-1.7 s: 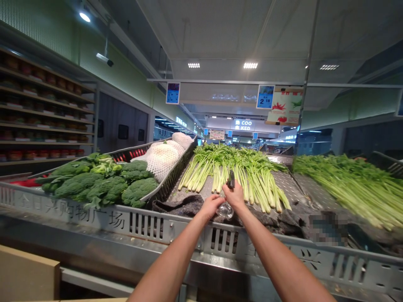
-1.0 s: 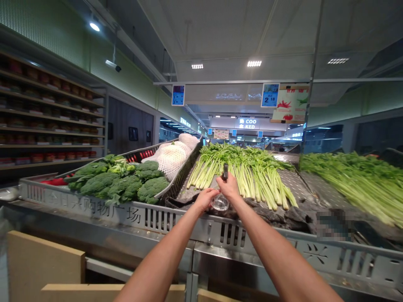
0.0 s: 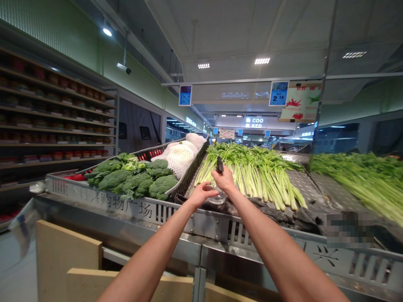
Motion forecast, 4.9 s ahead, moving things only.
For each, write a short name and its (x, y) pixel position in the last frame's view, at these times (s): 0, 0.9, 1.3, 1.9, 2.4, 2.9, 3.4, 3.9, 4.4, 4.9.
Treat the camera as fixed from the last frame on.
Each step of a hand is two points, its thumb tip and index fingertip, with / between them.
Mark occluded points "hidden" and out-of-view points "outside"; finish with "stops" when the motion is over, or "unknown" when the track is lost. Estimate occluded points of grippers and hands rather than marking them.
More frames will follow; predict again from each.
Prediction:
clear spray bottle with black nozzle: (219, 185) (239, 188) (250, 185) (260, 189) (271, 196) (282, 206) (293, 208) (308, 210) (317, 211) (307, 202)
left hand: (219, 193)/(215, 183) (244, 200)/(237, 187) (255, 198)/(245, 184) (266, 204)/(255, 189) (278, 211)/(261, 193) (290, 222)/(271, 202) (301, 224)/(280, 204) (318, 228)/(293, 206) (326, 230)/(299, 206) (316, 219)/(292, 197)
right hand: (214, 171)/(215, 171) (235, 173)/(237, 175) (245, 171)/(246, 172) (255, 175)/(257, 176) (266, 180)/(267, 183) (277, 188)/(278, 191) (286, 189)/(287, 192) (301, 191)/(301, 193) (308, 192)/(309, 194) (301, 184)/(302, 185)

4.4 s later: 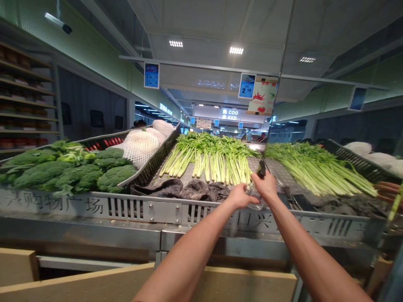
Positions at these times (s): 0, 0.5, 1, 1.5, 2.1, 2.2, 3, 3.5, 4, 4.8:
clear spray bottle with black nozzle: (258, 189) (252, 183) (245, 178) (239, 179) (229, 179) (227, 179) (218, 176) (215, 176) (207, 177) (193, 176)
left hand: (262, 203)/(248, 187) (256, 196)/(243, 179) (248, 192)/(236, 176) (242, 192)/(232, 179) (231, 191)/(221, 178) (230, 191)/(218, 177) (221, 189)/(212, 178) (218, 188)/(209, 178) (209, 190)/(201, 180) (195, 190)/(187, 180)
right hand: (254, 174)/(255, 175) (249, 168)/(250, 169) (241, 165)/(243, 165) (235, 165)/(236, 165) (224, 165)/(226, 165) (222, 165)/(224, 165) (214, 162)/(216, 162) (212, 163)/(214, 162) (203, 164)/(206, 164) (189, 162)/(192, 163)

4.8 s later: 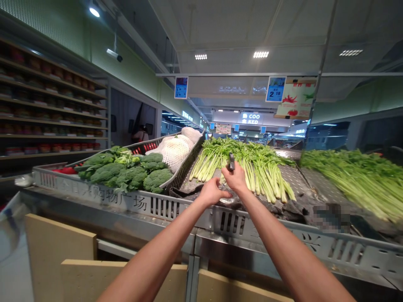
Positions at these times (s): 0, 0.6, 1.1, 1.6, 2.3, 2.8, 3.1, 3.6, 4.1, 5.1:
clear spray bottle with black nozzle: (229, 182) (218, 180) (212, 180) (224, 176) (238, 180) (252, 181) (260, 184) (270, 189) (276, 193) (284, 195)
left hand: (232, 197)/(222, 186) (221, 194)/(211, 184) (216, 192)/(206, 182) (228, 189)/(218, 177) (243, 193)/(231, 182) (257, 195)/(244, 183) (265, 199)/(251, 186) (274, 204)/(261, 190) (282, 209)/(268, 194) (290, 211)/(273, 193)
right hand: (225, 169)/(227, 169) (213, 167)/(216, 166) (209, 165)/(211, 165) (221, 161)/(223, 162) (235, 165)/(237, 166) (248, 166)/(251, 167) (256, 169)/(258, 171) (265, 173)/(267, 174) (272, 177)/(274, 178) (279, 178)/(281, 179)

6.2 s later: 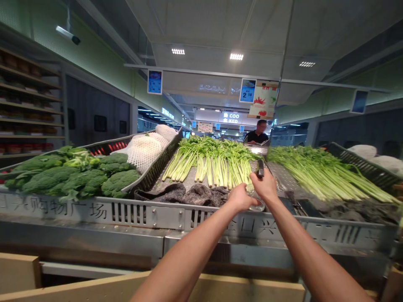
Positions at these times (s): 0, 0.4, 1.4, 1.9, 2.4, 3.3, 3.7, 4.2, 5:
clear spray bottle with black nozzle: (258, 190) (259, 188) (250, 187) (248, 187) (252, 189) (260, 193) (254, 188) (240, 185) (225, 184)
left hand: (262, 205)/(247, 186) (264, 203)/(247, 184) (253, 199)/(239, 182) (252, 200)/(238, 182) (256, 203)/(242, 186) (266, 210)/(251, 191) (258, 203)/(244, 184) (244, 198)/(231, 181) (228, 198)/(218, 183)
right hand: (253, 174)/(256, 175) (254, 172)/(256, 173) (246, 170)/(247, 171) (244, 170)/(246, 171) (248, 172)/(250, 174) (257, 177)/(259, 179) (249, 172)/(252, 172) (236, 168)/(238, 169) (221, 168)/(224, 169)

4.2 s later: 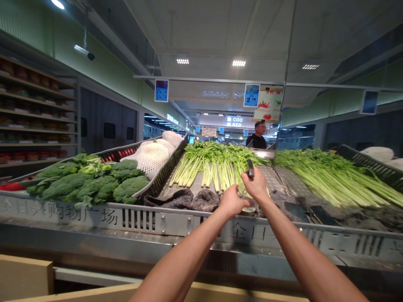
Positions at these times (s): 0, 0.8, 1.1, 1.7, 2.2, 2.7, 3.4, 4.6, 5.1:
clear spray bottle with black nozzle: (249, 190) (233, 190) (229, 188) (221, 191) (215, 186) (209, 189) (195, 190) (214, 181) (227, 185)
left hand: (254, 205)/(239, 187) (238, 204)/(226, 189) (233, 203)/(221, 186) (225, 203)/(214, 187) (220, 201)/(210, 185) (213, 203)/(204, 189) (199, 202)/(190, 191) (218, 195)/(209, 181) (233, 199)/(222, 186)
right hand: (244, 173)/(246, 175) (229, 174)/(231, 175) (225, 172)/(227, 173) (217, 173)/(220, 174) (211, 170)/(213, 170) (205, 172)/(208, 173) (191, 172)/(193, 173) (209, 165)/(212, 164) (224, 169)/(226, 170)

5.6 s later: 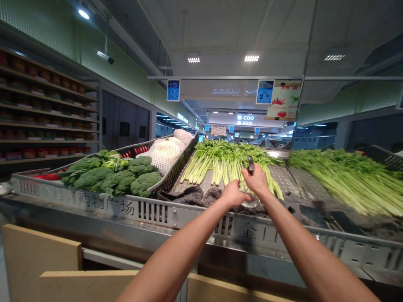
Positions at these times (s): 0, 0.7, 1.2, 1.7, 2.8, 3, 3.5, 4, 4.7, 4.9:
clear spray bottle with black nozzle: (249, 185) (259, 188) (262, 188) (273, 191) (284, 201) (285, 200) (281, 197) (274, 196) (257, 198) (261, 198)
left hand: (256, 200)/(242, 184) (266, 203)/(250, 183) (267, 204)/(253, 186) (278, 208)/(263, 188) (290, 218)/(273, 199) (290, 218)/(273, 197) (290, 212)/(271, 191) (281, 211)/(265, 192) (261, 212)/(253, 197) (264, 213)/(256, 197)
right hand: (244, 169)/(247, 170) (255, 170)/(257, 172) (258, 172)/(261, 172) (269, 174)/(271, 175) (280, 182)/(281, 185) (279, 181)/(281, 183) (277, 177)/(279, 177) (268, 177)/(271, 177) (251, 184)/(257, 176) (256, 183)/(261, 177)

